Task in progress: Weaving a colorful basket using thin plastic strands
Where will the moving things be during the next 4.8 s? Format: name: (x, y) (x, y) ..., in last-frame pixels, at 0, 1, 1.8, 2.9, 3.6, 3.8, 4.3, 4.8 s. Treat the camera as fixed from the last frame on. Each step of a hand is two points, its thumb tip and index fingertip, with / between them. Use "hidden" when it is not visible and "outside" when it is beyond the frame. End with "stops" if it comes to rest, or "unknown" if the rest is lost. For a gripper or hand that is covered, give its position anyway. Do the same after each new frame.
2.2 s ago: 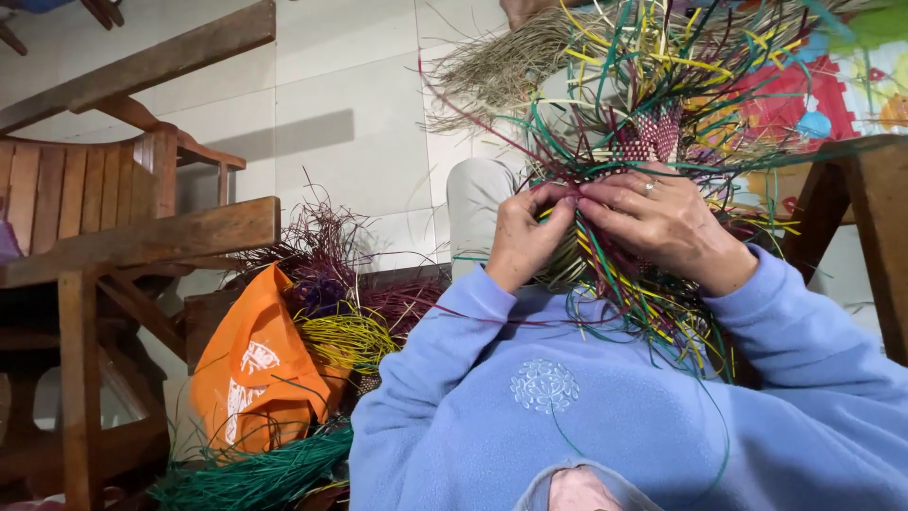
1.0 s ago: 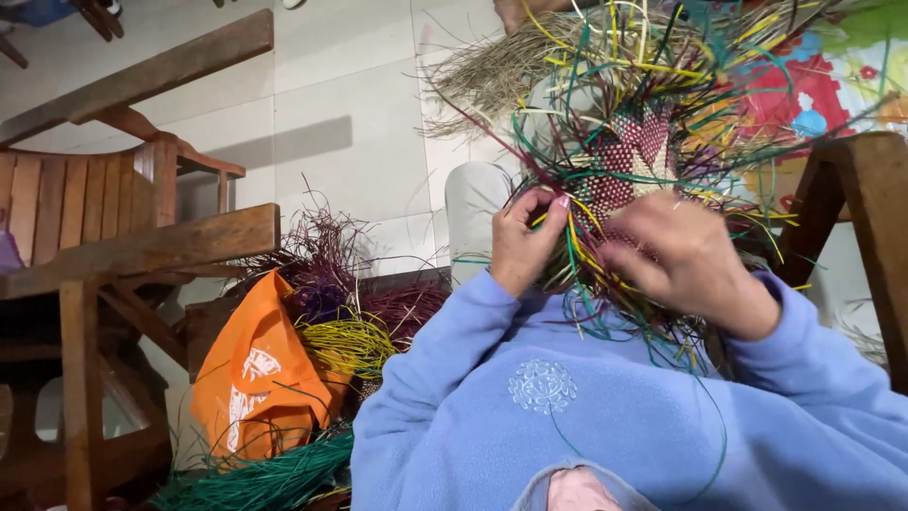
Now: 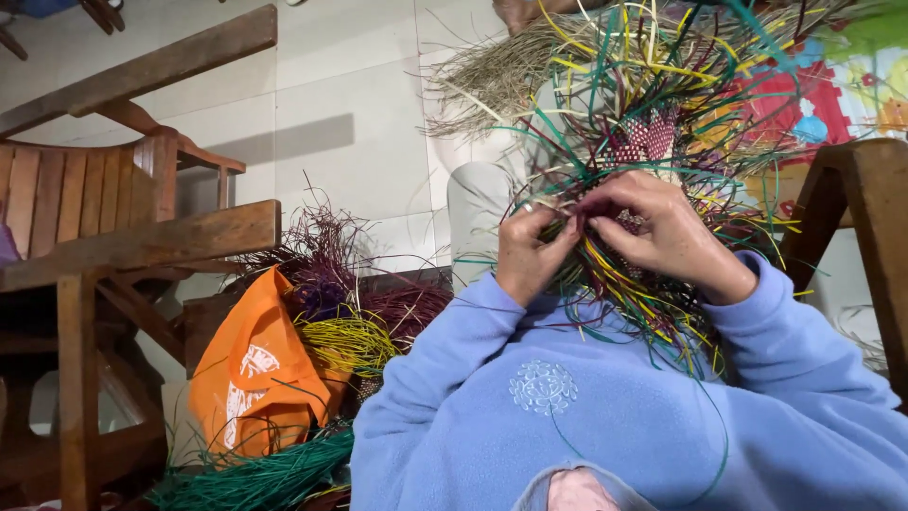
partly woven maroon and cream basket with colorful loose strands: (641, 173) (639, 183) (619, 168) (637, 179) stops
left hand: (580, 220)/(574, 220) (564, 212)/(568, 204) (561, 200)/(560, 199) (569, 222)/(568, 224) (616, 239)/(601, 225) (615, 243)/(598, 227) (579, 225)/(574, 223) (574, 237)/(571, 247)
right hand: (587, 224)/(577, 203) (497, 265)/(491, 257) (599, 260)/(575, 245) (728, 261)/(706, 239) (620, 248)/(637, 238) (622, 255)/(634, 241) (623, 249)/(637, 245) (590, 248)/(575, 237)

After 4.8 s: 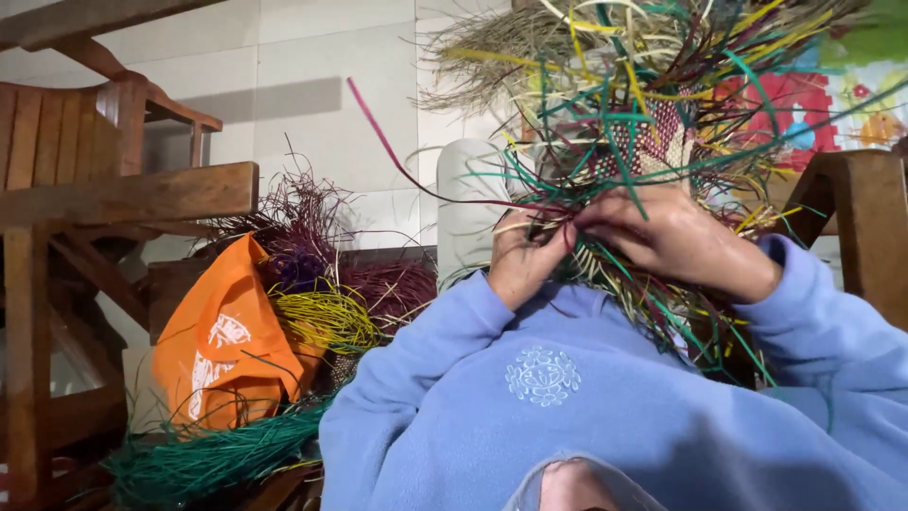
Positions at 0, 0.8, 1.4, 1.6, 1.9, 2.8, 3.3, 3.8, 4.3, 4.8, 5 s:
left hand: (573, 224)/(569, 234) (569, 229)/(570, 226) (575, 231)/(571, 226) (574, 230)/(573, 228) (579, 232)/(576, 231) (574, 232)/(564, 231) (584, 225)/(565, 223) (579, 248)/(570, 242) (577, 233)/(573, 225) (587, 236)/(584, 235) (584, 228)/(580, 224)
right hand: (591, 237)/(576, 224) (593, 249)/(594, 241) (604, 256)/(604, 245) (596, 249)/(601, 240) (600, 245)/(602, 234) (581, 229)/(580, 231) (591, 226)/(586, 227) (563, 229)/(561, 222) (598, 255)/(606, 243) (598, 254)/(601, 247) (601, 255)/(596, 246)

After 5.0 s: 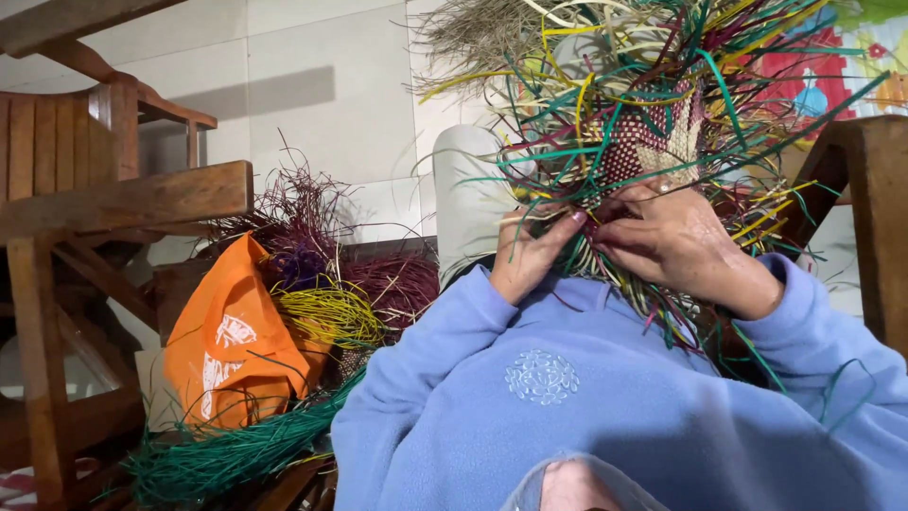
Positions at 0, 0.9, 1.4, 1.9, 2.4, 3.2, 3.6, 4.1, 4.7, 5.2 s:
left hand: (581, 217)/(577, 213) (578, 219)/(573, 222) (578, 220)/(574, 219) (582, 210)/(573, 213) (585, 217)/(568, 230) (583, 215)/(569, 233) (585, 212)/(568, 216) (591, 214)/(582, 216) (598, 206)/(586, 205) (592, 212)/(582, 205)
right hand: (598, 246)/(593, 236) (594, 232)/(613, 222) (600, 203)/(615, 209) (579, 222)/(573, 215) (587, 200)/(598, 202) (587, 194)/(589, 187) (600, 247)/(608, 244) (660, 250)/(666, 254) (718, 178)/(754, 144) (611, 218)/(608, 200)

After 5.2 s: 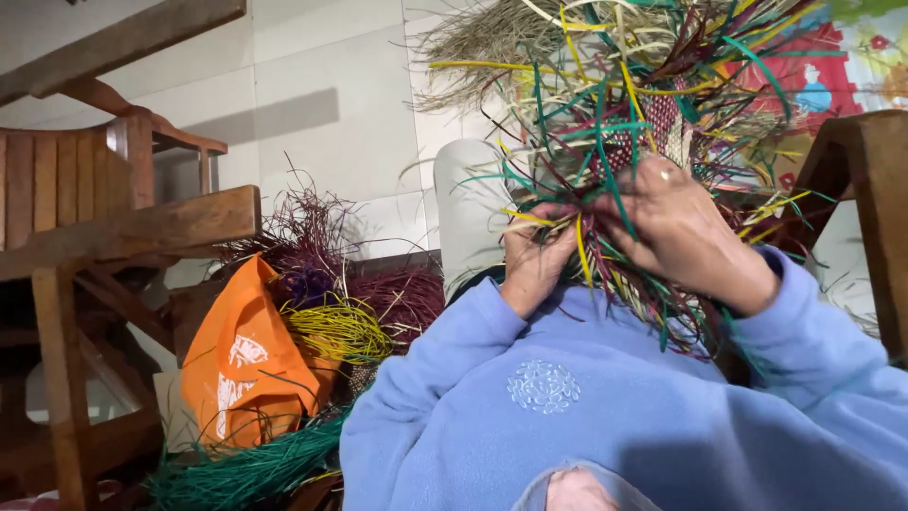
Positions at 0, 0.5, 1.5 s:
right hand: (602, 227)/(599, 210) (591, 215)/(583, 205) (560, 270)/(548, 251)

